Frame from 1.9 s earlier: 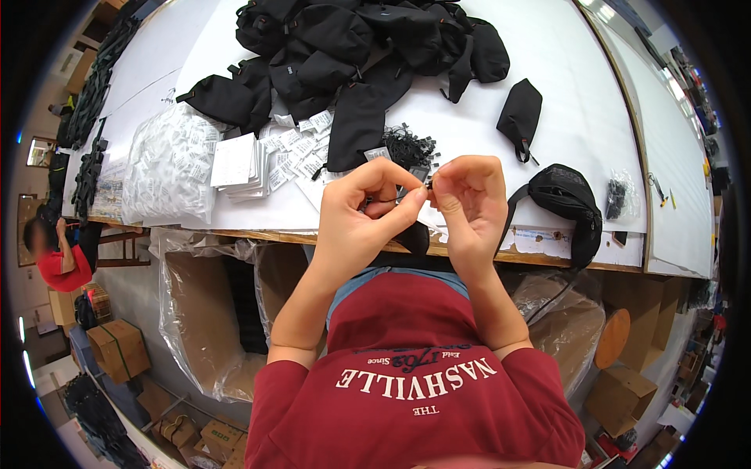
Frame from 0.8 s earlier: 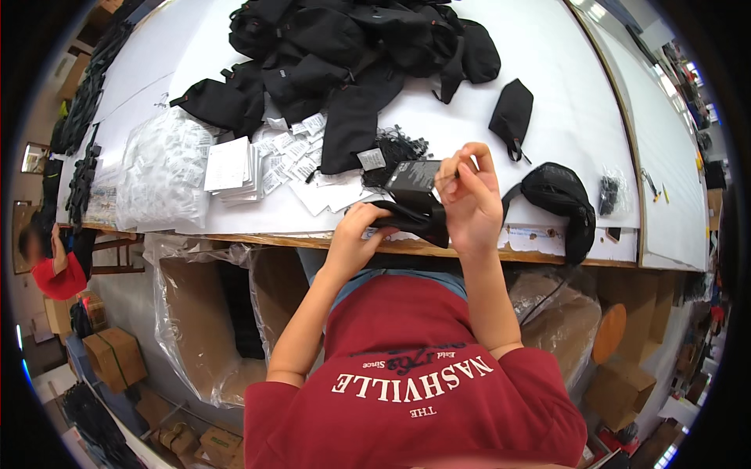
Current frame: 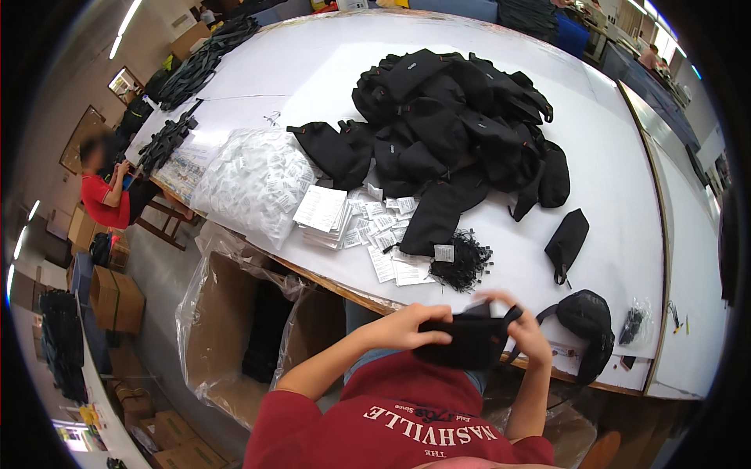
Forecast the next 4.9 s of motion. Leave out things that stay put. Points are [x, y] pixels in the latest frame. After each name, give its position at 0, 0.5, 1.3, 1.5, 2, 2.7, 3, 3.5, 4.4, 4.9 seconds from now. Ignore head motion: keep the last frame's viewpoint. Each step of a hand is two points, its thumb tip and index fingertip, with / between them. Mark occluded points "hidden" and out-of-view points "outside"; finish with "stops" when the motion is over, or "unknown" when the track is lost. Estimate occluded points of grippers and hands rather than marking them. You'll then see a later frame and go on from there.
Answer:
black zip pouch: [465, 341] [422, 383] [424, 366] [425, 371] [429, 370] [425, 356] [433, 326] [452, 307] [443, 297] [451, 317]
black and white hang tag cards: [478, 311] [477, 304] [477, 295] [466, 294] [485, 291] hidden hidden hidden hidden hidden
small white sachet: hidden hidden hidden hidden hidden hidden [375, 230] [447, 289] hidden hidden
left hand: [444, 340]/[440, 330] [407, 387]/[412, 380] [410, 362]/[405, 359] [412, 371]/[408, 368] [416, 367]/[415, 360] [390, 241]/[381, 232] [383, 235]/[369, 234] [444, 284]/[447, 279] [443, 284]/[445, 270] [455, 298]/[459, 289]
right hand: [503, 329]/[488, 300] [456, 380]/[452, 363] [491, 294]/[472, 301] [479, 296]/[464, 310] [490, 293]/[479, 299] [443, 376]/[450, 366] [462, 350]/[466, 345] [468, 323]/[476, 321] [487, 295]/[492, 294] [495, 285]/[501, 284]

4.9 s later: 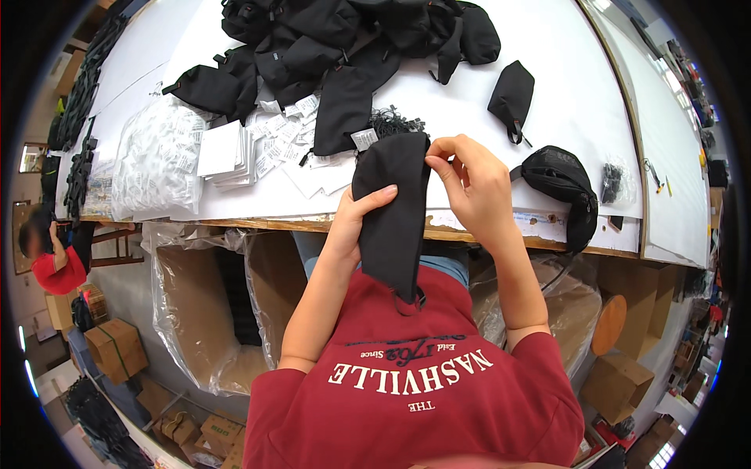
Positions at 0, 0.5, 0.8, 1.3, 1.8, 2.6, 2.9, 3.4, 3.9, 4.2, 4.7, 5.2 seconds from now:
black zip pouch: [392, 211] [389, 232] [384, 232] [339, 191] [340, 192] [388, 191] [396, 188] [402, 179] [390, 208] [393, 204] [535, 95] [518, 84]
left hand: [391, 188]/[395, 175] [378, 194]/[389, 173] [374, 172]/[381, 168] [314, 127]/[327, 136] [297, 126]/[322, 126] [331, 194]/[315, 158] [315, 180]/[315, 167] [297, 177]/[312, 178] [342, 205]/[340, 204] [346, 195]/[344, 189] [332, 190]/[338, 181] [341, 189]/[329, 170]
right hand: [432, 159]/[440, 155] [409, 196]/[414, 188] [406, 189]/[412, 179] [394, 249]/[389, 241] [403, 235]/[397, 224] [403, 197]/[400, 160] [415, 194]/[414, 166] [426, 195]/[429, 184] [405, 202]/[404, 190] [420, 195]/[424, 190] [508, 100]/[531, 99] [502, 106]/[526, 83]

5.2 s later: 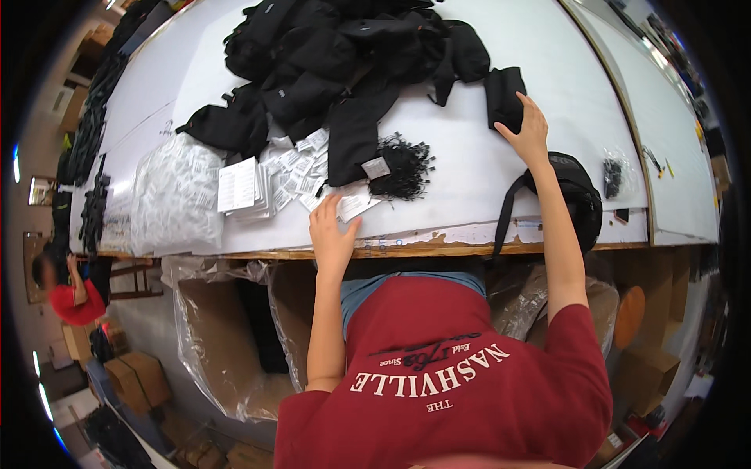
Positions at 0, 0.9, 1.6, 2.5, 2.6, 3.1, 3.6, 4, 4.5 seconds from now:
black and white hang tag cards: [352, 204] [337, 202] [330, 197] [328, 202] [335, 212] [381, 215] [383, 242] [398, 246] [403, 256]
black tag string fastener: hidden [381, 138] [416, 104] [434, 177] [423, 221] [432, 196] [429, 206] [411, 217] [413, 224]
left hand: [356, 217]/[343, 199] [354, 218]/[330, 217] [352, 211]/[330, 209] [344, 200]/[336, 189] [336, 196]/[344, 189] [370, 224]/[359, 198] [370, 229]/[377, 222] [379, 232]/[395, 215] [411, 252]/[424, 241]
right hand: [498, 119]/[517, 94] [382, 125]/[388, 126] [416, 77]/[422, 77] [438, 168]/[446, 182] [429, 195]/[427, 201] [440, 192]/[438, 199] [431, 207]/[434, 208] [412, 221]/[413, 215] [417, 230]/[416, 223]

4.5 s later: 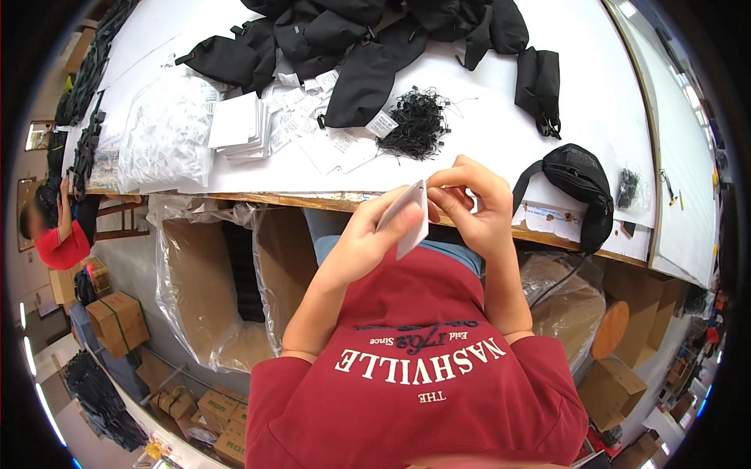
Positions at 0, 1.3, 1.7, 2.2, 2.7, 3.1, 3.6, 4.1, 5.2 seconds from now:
black and white hang tag cards: [408, 218] [394, 219] [395, 220] [400, 235] [403, 232] [409, 221] [404, 230] [396, 235] [397, 215]
black tag string fastener: [425, 185] [420, 196] [423, 195] [420, 206] [422, 202] [431, 192] [422, 204] [415, 208] [427, 195]
left hand: [419, 216]/[433, 206] [401, 209]/[413, 210] [390, 198]/[407, 201] [412, 214]/[413, 216] [408, 214]/[409, 213] [445, 261]/[416, 191] [414, 213]/[413, 209] [402, 214]/[407, 205] [412, 204]/[410, 198]
right hand: [429, 193]/[429, 184] [427, 208]/[424, 196] [430, 200]/[431, 192] [425, 214]/[426, 201] [426, 215]/[428, 201] [432, 201]/[435, 191] [423, 213]/[427, 201] [420, 217]/[420, 204] [428, 196]/[435, 190]

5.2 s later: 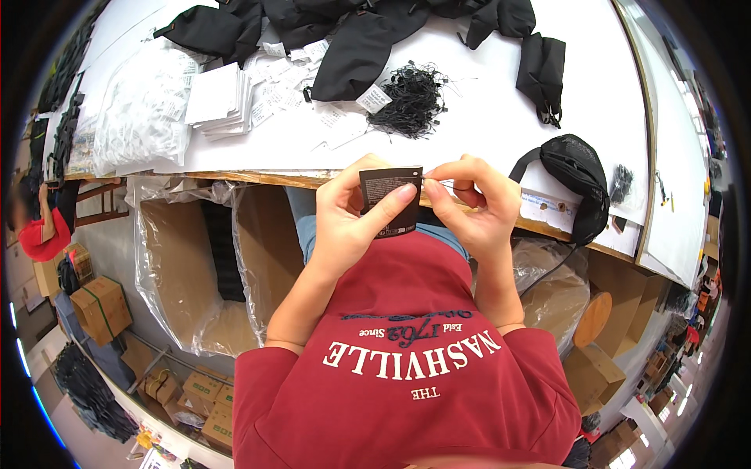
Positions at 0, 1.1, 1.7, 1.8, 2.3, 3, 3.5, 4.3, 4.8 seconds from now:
black zip pouch: [353, 61] [353, 61] [353, 61] [353, 61] [346, 33] [331, 104] [330, 95] [325, 117] [319, 110]
black and white hang tag cards: [391, 200] [402, 211] [387, 177] [402, 191] [419, 184] [406, 196] [410, 195] [386, 184] [379, 191]
black tag string fastener: [425, 179] [415, 190] [399, 160] [415, 172] [425, 170] [413, 168] [417, 168] [387, 163] [380, 166]
left hand: [408, 189]/[406, 182] [399, 195]/[408, 194] [383, 129]/[384, 125] [351, 106]/[353, 89] [295, 23]/[286, 20] [340, 175]/[342, 164] [321, 141]/[328, 139] [327, 141]/[321, 156] [275, 143]/[291, 136]
right hand: [426, 181]/[434, 175] [422, 197]/[428, 191] [406, 186]/[409, 185] [414, 183]/[415, 182] [430, 188]/[432, 187] [423, 186]/[425, 184] [424, 186]/[427, 186] [396, 184]/[399, 181] [391, 187]/[394, 184]

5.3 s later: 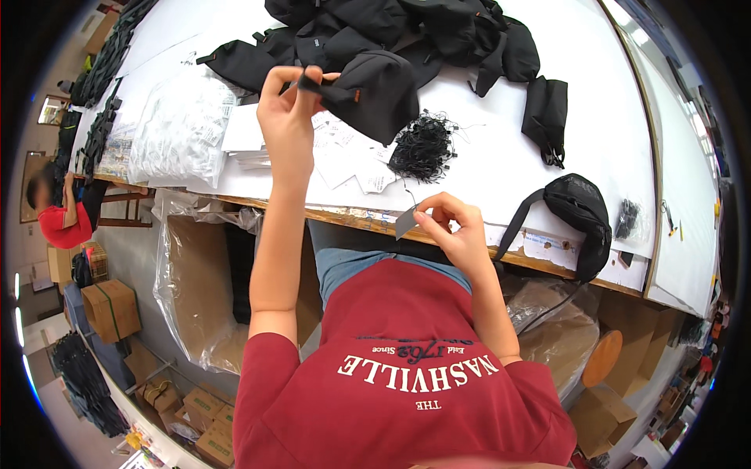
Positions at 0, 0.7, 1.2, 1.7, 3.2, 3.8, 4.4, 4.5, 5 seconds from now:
black zip pouch: [375, 94] [364, 78] [383, 77] [397, 67] [374, 149] [368, 154] stops
black and white hang tag cards: [407, 222] [416, 222] [416, 222] [416, 225] [390, 217] [398, 211] [396, 209] [397, 208] [417, 235]
black tag string fastener: [411, 196] [421, 204] [422, 205] [422, 207] [396, 201] [410, 193] [415, 200] [414, 201] hidden
left hand: [311, 71]/[312, 77] [286, 27]/[303, 23] [302, 13]/[349, 24] [375, 57]/[353, 44] [389, 198]/[389, 196] [389, 192]/[388, 192] [407, 205]/[406, 208] [406, 207]/[404, 209] [399, 242]/[396, 239]
right hand: [418, 217]/[421, 216] [427, 219]/[432, 219] [428, 220]/[431, 221] [427, 221]/[430, 222] [404, 204]/[402, 199] [429, 192]/[426, 187] [422, 201]/[424, 193] [421, 202]/[423, 194] [384, 193]/[385, 172]

